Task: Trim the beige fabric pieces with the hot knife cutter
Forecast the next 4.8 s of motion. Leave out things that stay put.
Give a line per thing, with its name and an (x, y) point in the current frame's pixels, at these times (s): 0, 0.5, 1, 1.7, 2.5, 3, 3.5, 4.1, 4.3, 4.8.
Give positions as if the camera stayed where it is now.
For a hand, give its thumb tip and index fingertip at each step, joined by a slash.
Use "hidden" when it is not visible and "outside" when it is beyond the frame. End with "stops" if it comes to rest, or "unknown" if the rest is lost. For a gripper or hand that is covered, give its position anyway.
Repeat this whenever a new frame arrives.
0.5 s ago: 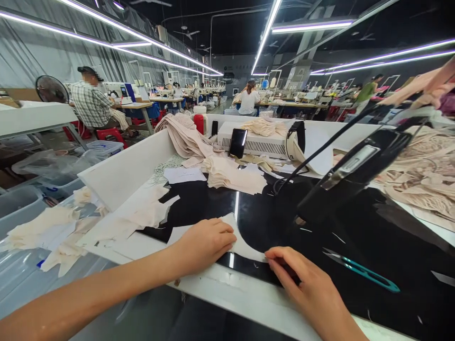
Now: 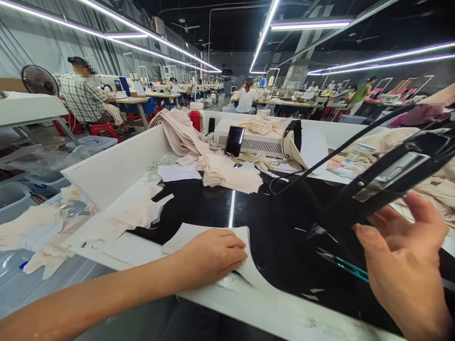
beige fabric piece: (213, 248) (209, 249) (208, 249) (202, 244) (202, 244) stops
black hot knife cutter: (377, 185) (339, 177) (301, 170) (303, 171) (300, 173) (301, 173) (304, 169) (304, 169) (299, 172) (297, 172)
left hand: (244, 261)/(244, 261) (251, 255)/(248, 250) (253, 255)/(247, 253) (252, 249)/(248, 245) (249, 248)/(248, 247) (248, 251)/(247, 247) (249, 250)/(246, 248) (250, 253)/(246, 250) stops
right hand: (348, 217)/(386, 194) (306, 182)/(322, 178) (277, 175)/(288, 172) (280, 177)/(287, 176) (278, 179)/(285, 178) (277, 180)/(284, 179) (281, 176)/(289, 176) (281, 177)/(287, 176) (276, 180)/(286, 178) (272, 180)/(283, 180)

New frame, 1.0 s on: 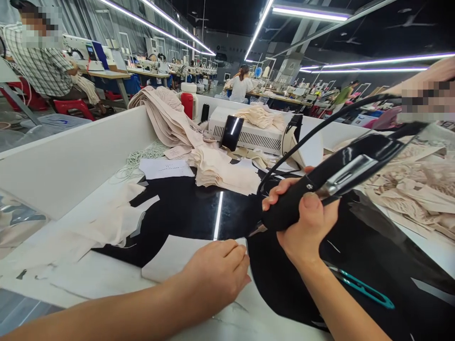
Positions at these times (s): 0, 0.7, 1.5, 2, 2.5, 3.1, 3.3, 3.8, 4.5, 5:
beige fabric piece: (199, 261) (193, 259) stops
black hot knife cutter: (328, 180) (334, 180) (331, 183) (331, 183) (337, 179) (338, 180) (331, 182) (327, 182) (326, 184) (322, 185)
right hand: (300, 185)/(306, 179) (304, 189)/(304, 184) (303, 192)/(302, 186) (299, 193)/(300, 188) (307, 188)/(308, 185) (309, 190)/(308, 185) (301, 193)/(305, 187) (294, 192)/(301, 189) (292, 196)/(299, 183) (286, 194)/(294, 188)

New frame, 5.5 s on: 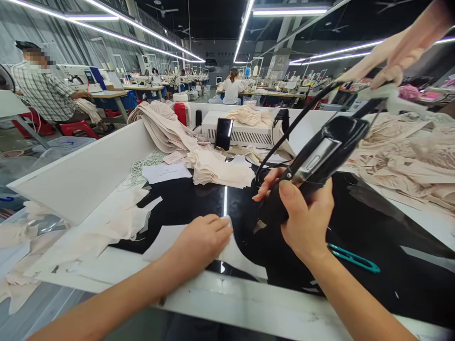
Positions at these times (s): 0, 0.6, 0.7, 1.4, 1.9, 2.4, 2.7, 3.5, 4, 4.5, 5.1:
beige fabric piece: (203, 244) (192, 240) (193, 239) (190, 238) stops
black hot knife cutter: (316, 168) (358, 202) (355, 202) (356, 202) (358, 199) (350, 202) (362, 209) (363, 210) (339, 195) (320, 192) (338, 196)
left hand: (230, 235)/(232, 233) (250, 271)/(253, 270) (252, 270)/(253, 270) (252, 261)/(248, 266) (250, 260)/(245, 269) (249, 259)/(244, 269) (248, 260)/(243, 270) (235, 257)/(235, 262) stops
right hand: (275, 181)/(292, 172) (314, 218)/(318, 201) (309, 219)/(315, 197) (310, 217)/(318, 209) (309, 214)/(320, 205) (306, 213)/(317, 207) (313, 221)/(321, 205) (312, 224)/(319, 200) (293, 203)/(310, 185) (279, 202)/(296, 185) (290, 204)/(310, 189)

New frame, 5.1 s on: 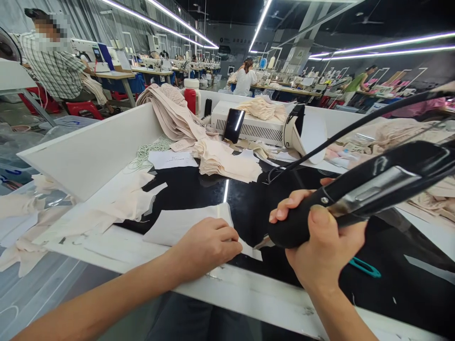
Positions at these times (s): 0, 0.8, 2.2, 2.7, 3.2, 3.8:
beige fabric piece: (191, 224) (191, 224) (213, 249) (211, 249) stops
black hot knife cutter: (359, 194) (374, 205) (320, 176) (310, 172) (300, 171) (303, 171)
left hand: (234, 244)/(234, 252) (236, 245)/(235, 251) (230, 231)/(238, 221) (231, 242)/(235, 224) stops
right hand: (304, 198)/(326, 185) (312, 207)/(331, 189) (290, 175)/(303, 176) (282, 171)/(292, 174) (271, 173)/(285, 173) (275, 170)/(287, 173)

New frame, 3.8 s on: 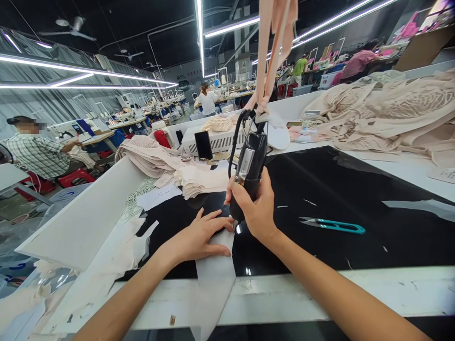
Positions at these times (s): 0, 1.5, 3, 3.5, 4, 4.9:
black hot knife cutter: (249, 173) (250, 180) (269, 178) (276, 202) (264, 195) (226, 170)
left hand: (231, 255)/(232, 237) (231, 256)/(237, 234) (212, 228)/(218, 230) (213, 242)/(220, 240) (212, 245)/(222, 245) (212, 247)/(220, 245)
right hand: (226, 181)/(241, 178) (228, 192)/(241, 185) (244, 192)/(258, 183) (252, 209)/(269, 185) (246, 193)/(257, 173) (206, 185)/(219, 177)

